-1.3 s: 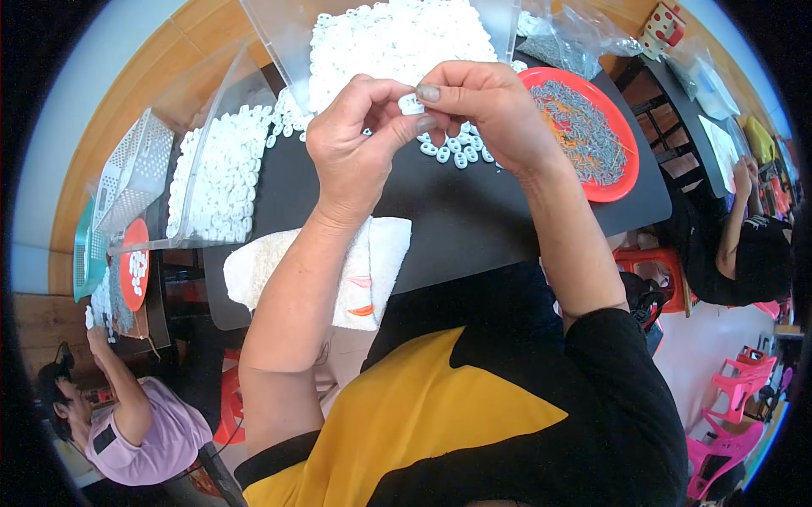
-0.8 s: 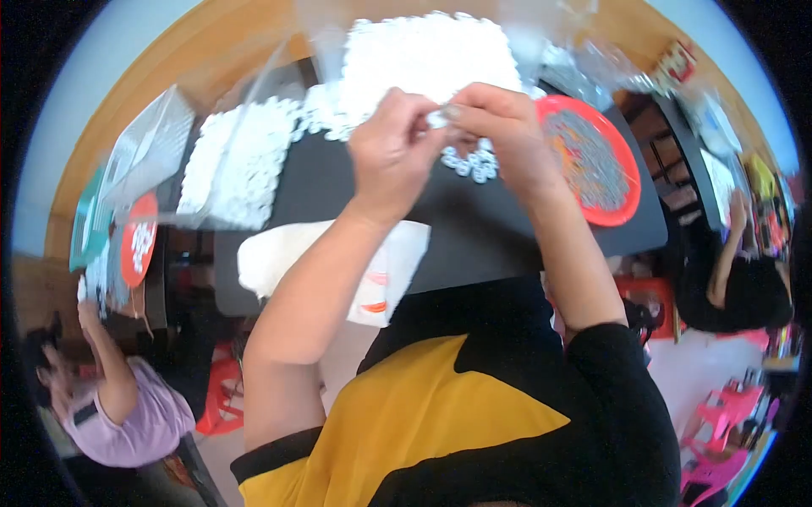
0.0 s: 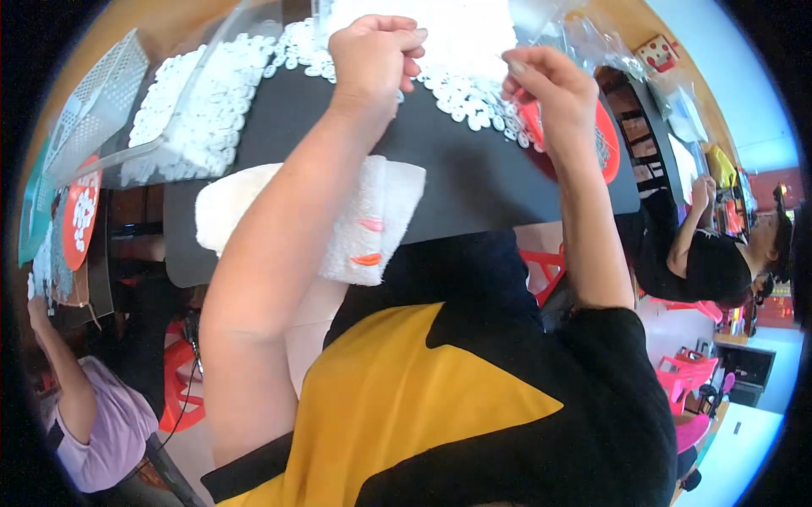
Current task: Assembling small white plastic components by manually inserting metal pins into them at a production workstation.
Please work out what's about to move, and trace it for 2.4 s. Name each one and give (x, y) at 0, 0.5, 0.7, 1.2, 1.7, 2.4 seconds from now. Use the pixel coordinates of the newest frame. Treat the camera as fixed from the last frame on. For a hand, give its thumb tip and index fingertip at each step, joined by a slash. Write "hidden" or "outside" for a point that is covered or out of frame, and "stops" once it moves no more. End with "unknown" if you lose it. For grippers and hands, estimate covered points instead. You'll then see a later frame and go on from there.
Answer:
small metal pin: hidden hidden hidden hidden (466, 64) (467, 85)
left hand: (422, 33)/(415, 30) (383, 23)/(377, 21) (375, 21)/(370, 19) (392, 19)/(387, 20) (452, 52)/(451, 75) (462, 79)/(460, 85)
right hand: (516, 68)/(504, 60) (485, 90)/(481, 80) (415, 74)/(405, 70) (405, 80)/(402, 80) (478, 66)/(478, 61) (473, 96)/(463, 77)

